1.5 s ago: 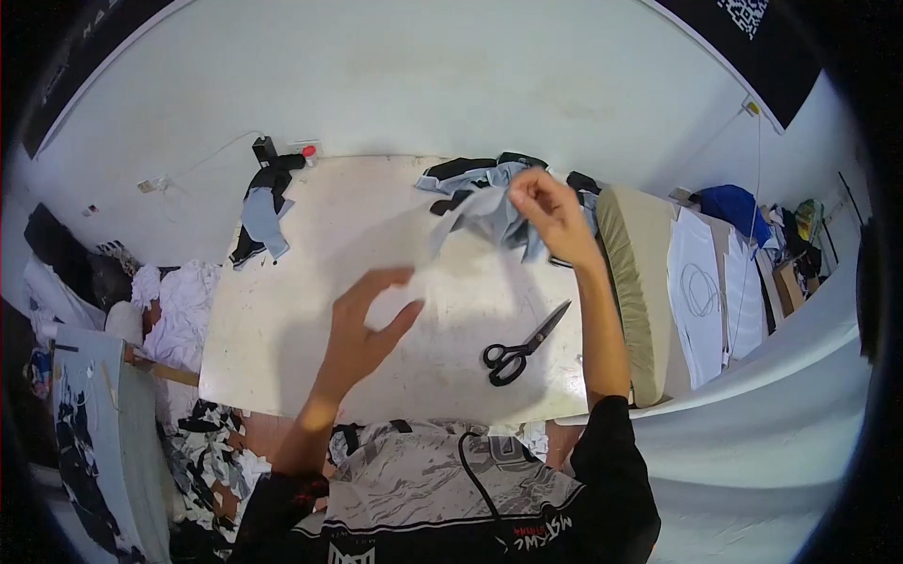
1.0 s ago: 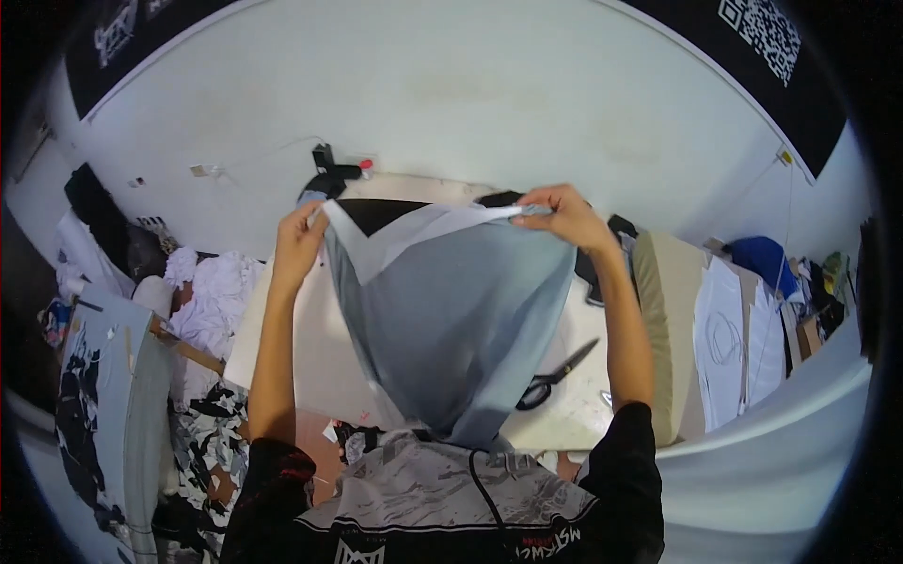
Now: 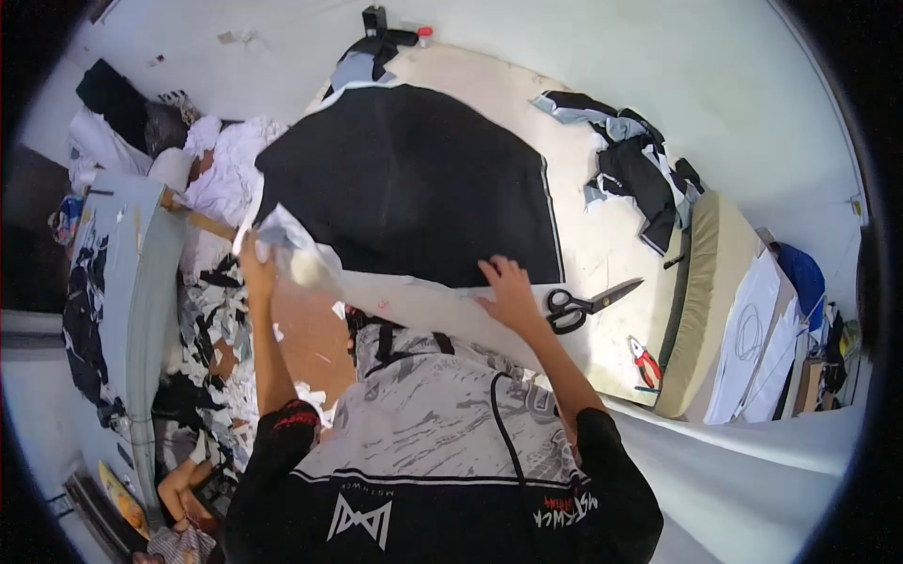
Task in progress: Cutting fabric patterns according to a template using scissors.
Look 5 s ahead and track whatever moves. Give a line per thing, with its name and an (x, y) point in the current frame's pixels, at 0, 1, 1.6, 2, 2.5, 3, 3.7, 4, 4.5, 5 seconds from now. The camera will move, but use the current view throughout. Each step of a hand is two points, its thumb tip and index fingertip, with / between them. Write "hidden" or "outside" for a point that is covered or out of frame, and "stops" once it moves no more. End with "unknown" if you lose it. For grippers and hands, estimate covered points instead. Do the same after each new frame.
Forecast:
black fabric panel with grey back: (406, 186) (397, 210) (437, 126) (470, 142) (448, 159) (465, 160) stops
large black tailor scissors: (588, 306) (588, 306) (588, 306) (588, 306) (591, 308) (600, 317) (610, 340) (614, 352) (580, 358) (544, 331)
left hand: (270, 247)/(255, 228) (261, 265)/(261, 259) (252, 45)/(255, 40) (268, 152)/(276, 137) (329, 210)/(310, 197) (345, 219)/(321, 206) (560, 286)/(566, 248) (572, 282)/(571, 245) (485, 356)/(495, 327) (476, 311)/(482, 318)
right hand: (479, 304)/(482, 271) (520, 316)/(522, 308) (665, 98)/(664, 96) (654, 258)/(658, 250) (548, 310)/(556, 298) (578, 348)/(594, 342) (601, 359)/(600, 368) (616, 372)/(618, 386) (604, 378)/(605, 395) (573, 353)/(587, 355)

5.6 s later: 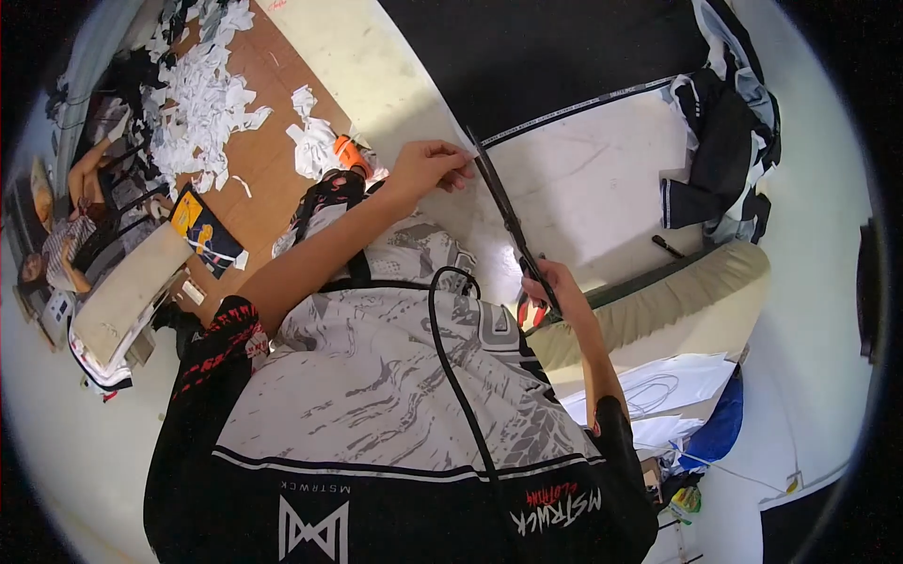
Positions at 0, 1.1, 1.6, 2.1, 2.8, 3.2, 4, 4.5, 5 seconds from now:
black fabric panel with grey back: (543, 54) (541, 56) (546, 56) (549, 49) (546, 49) (550, 51) (549, 39) (549, 33) (549, 18)
large black tailor scissors: (514, 223) (501, 206) (496, 193) (498, 196) (495, 189) (487, 171) (480, 156) (474, 131) (465, 111)
left hand: (463, 156)/(469, 161) (451, 141)/(458, 145) (452, 141)/(456, 146) (437, 131)/(434, 134) (436, 97)/(439, 105) (435, 99)/(440, 105) (439, 102)/(444, 107) (444, 106)/(449, 111) (444, 113)/(448, 121)
right hand: (522, 282)/(529, 287) (504, 261)/(520, 272) (502, 248)/(518, 263) (505, 253)/(522, 267) (505, 249)/(518, 261) (493, 234)/(507, 245) (481, 211)/(498, 224) (475, 190)/(494, 206) (469, 169)/(489, 187)

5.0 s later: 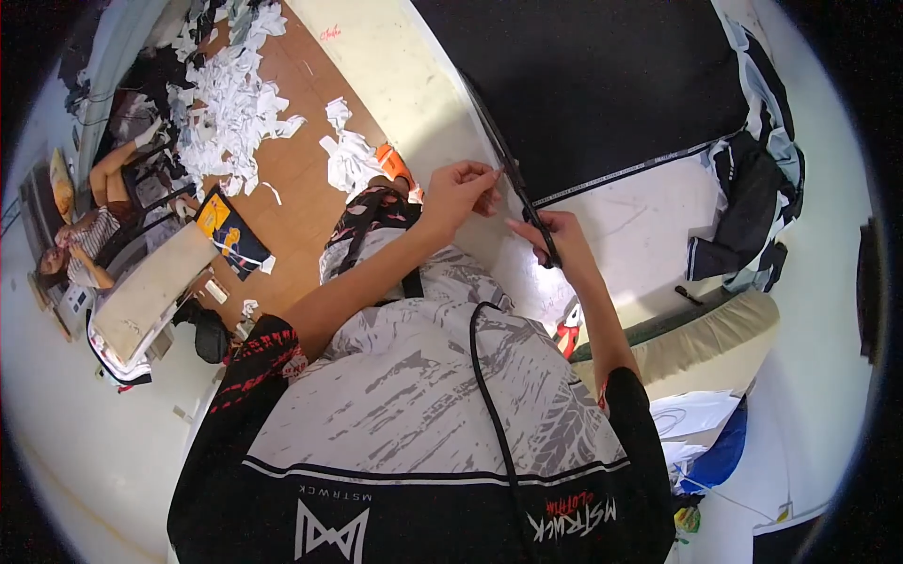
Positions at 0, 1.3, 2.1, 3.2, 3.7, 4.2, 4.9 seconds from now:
black fabric panel with grey back: (593, 82) (616, 92) (624, 98) (607, 87) (611, 67) (655, 116) (655, 116)
large black tailor scissors: (512, 169) (528, 200) (532, 178) (506, 112) (495, 75) (493, 123) (493, 197)
left hand: (493, 171)/(496, 177) (491, 128)/(492, 135) (503, 150)/(504, 157) (509, 176)/(510, 179) (510, 172)/(515, 177) (390, 12)/outside (490, 7)/outside
right hand: (512, 225)/(529, 242) (518, 263)/(539, 280) (522, 241)/(543, 260) (507, 173)/(517, 197) (495, 131)/(513, 160) (482, 176)/(496, 205) (465, 236)/(452, 259)

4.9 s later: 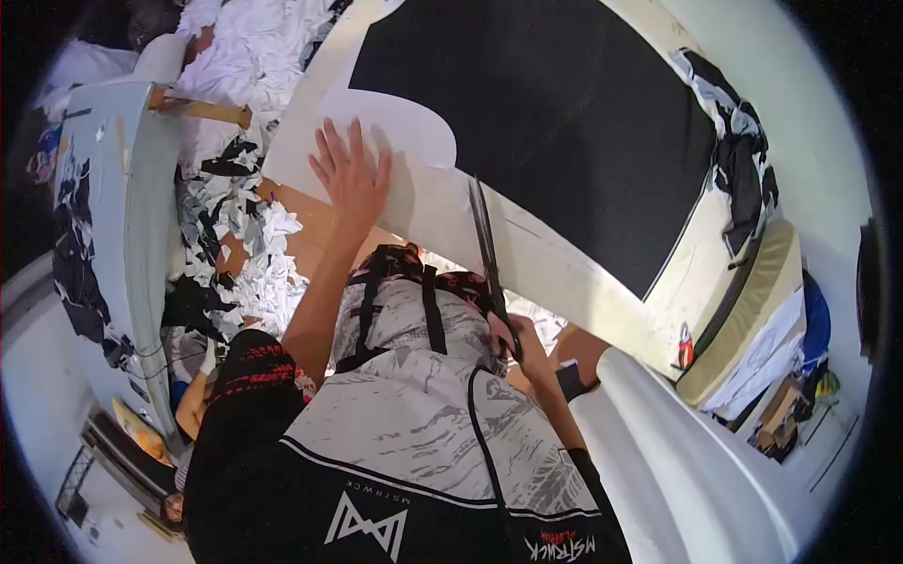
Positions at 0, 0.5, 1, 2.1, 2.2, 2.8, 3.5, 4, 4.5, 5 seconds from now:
large black tailor scissors: (492, 275) (467, 226) (481, 228) (472, 202) (472, 202) (491, 171) (464, 142) (445, 123) (434, 116) (410, 120)
left hand: (389, 151)/(355, 121) (417, 139)/(380, 101) (420, 141)/(385, 102) (402, 166)/(340, 117) (401, 167)/(339, 118) (393, 170)/(328, 121) (397, 171)/(331, 119) (405, 172)/(337, 119) (414, 172)/(344, 117) (420, 171)/(356, 118)
right hand: (491, 316)/(494, 339) (448, 264)/(442, 291) (461, 269)/(463, 292) (475, 259)/(490, 268) (477, 259)/(492, 268) (515, 221)/(541, 224) (493, 188)/(519, 187) (478, 164)/(509, 163) (465, 151)/(499, 150) (441, 164)/(468, 169)

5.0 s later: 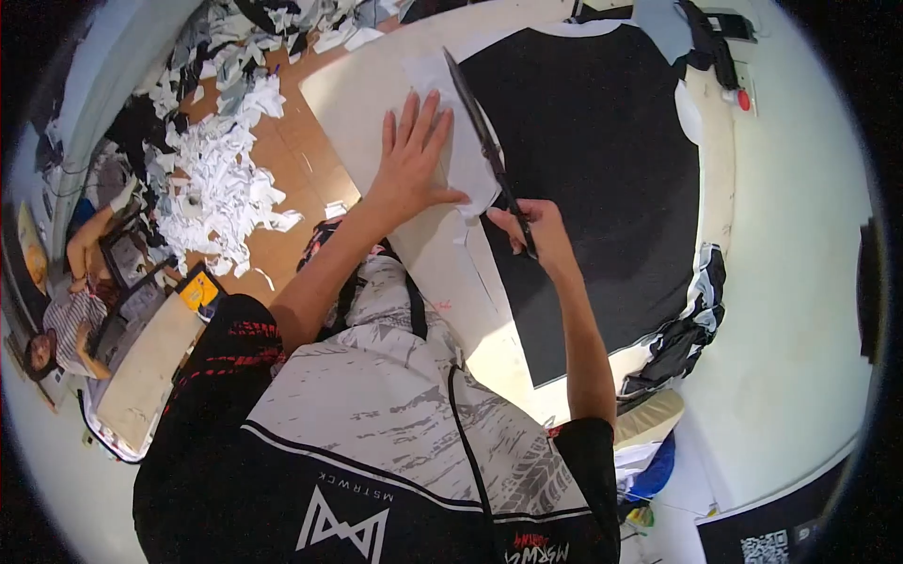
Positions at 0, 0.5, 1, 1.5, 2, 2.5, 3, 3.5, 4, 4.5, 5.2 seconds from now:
black fabric panel with grey back: (590, 190) (590, 190) (589, 212) (587, 291) (583, 288) (583, 288) (580, 267) stops
large black tailor scissors: (491, 152) (506, 167) (587, 326) (552, 379) (458, 363) (438, 355) (435, 387) (455, 399) (447, 355) (429, 327) (413, 317)
white fabric offcut: (459, 148) (441, 138) (451, 173) (427, 155) (405, 118) stops
left hand: (463, 198)/(450, 112) (451, 197)/(427, 118) (481, 170)/(486, 127) (469, 252)/(501, 230) (443, 264)/(476, 249) (550, 202)/(573, 177) (620, 243)/(649, 210) (630, 281)/(665, 258) (622, 241)/(655, 221) (422, 242)/(464, 226) (425, 244)/(449, 246)
right hand: (489, 215)/(505, 231) (487, 216)/(492, 239) (555, 330)/(557, 340) (514, 377)/(516, 378) (416, 370)/(422, 366) (398, 368)/(398, 371) (399, 398)/(394, 398) (469, 400)/(465, 401) (420, 378)/(417, 379) (393, 360)/(390, 360) (390, 345)/(379, 352)

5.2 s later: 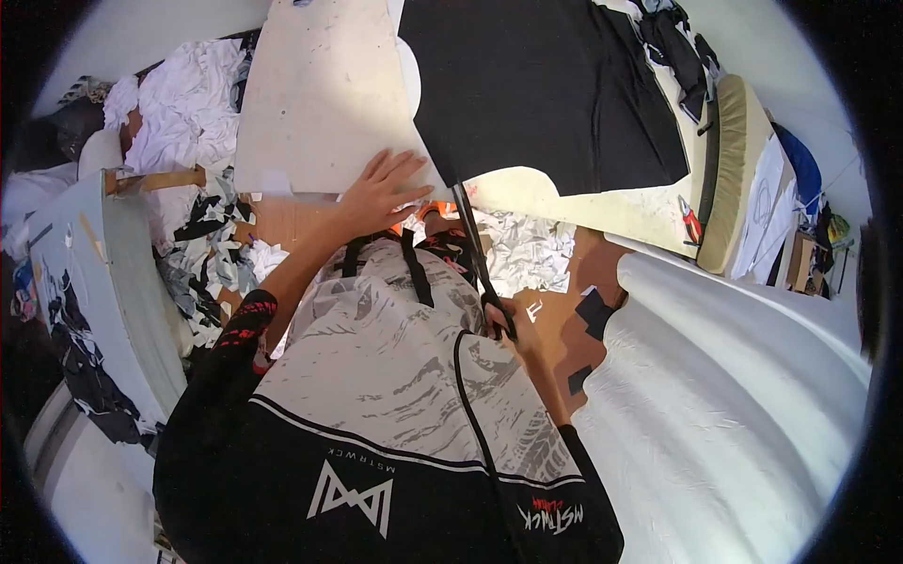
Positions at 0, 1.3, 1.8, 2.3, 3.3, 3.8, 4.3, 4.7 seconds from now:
black fabric panel with grey back: (539, 96) (539, 96) (539, 96) (539, 96) (541, 88) (550, 124) (555, 144) (555, 152)
large black tailor scissors: (480, 265) (471, 232) (460, 212) (455, 197) (482, 260) (489, 254) (488, 221) (486, 221)
left hand: (415, 207)/(429, 187) (413, 212)/(431, 192) (413, 214)/(432, 192) (419, 212)/(430, 194) (536, 170)/(540, 135) (494, 104)/(487, 89) (487, 159)/(482, 167) (490, 162)/(489, 166)
right hand: (488, 304)/(488, 318) (476, 271)/(486, 291) (462, 255)/(476, 273) (453, 234)/(464, 256) (485, 307)/(486, 320) (483, 298)/(479, 318) (477, 257)/(470, 279) (470, 256)/(463, 277)

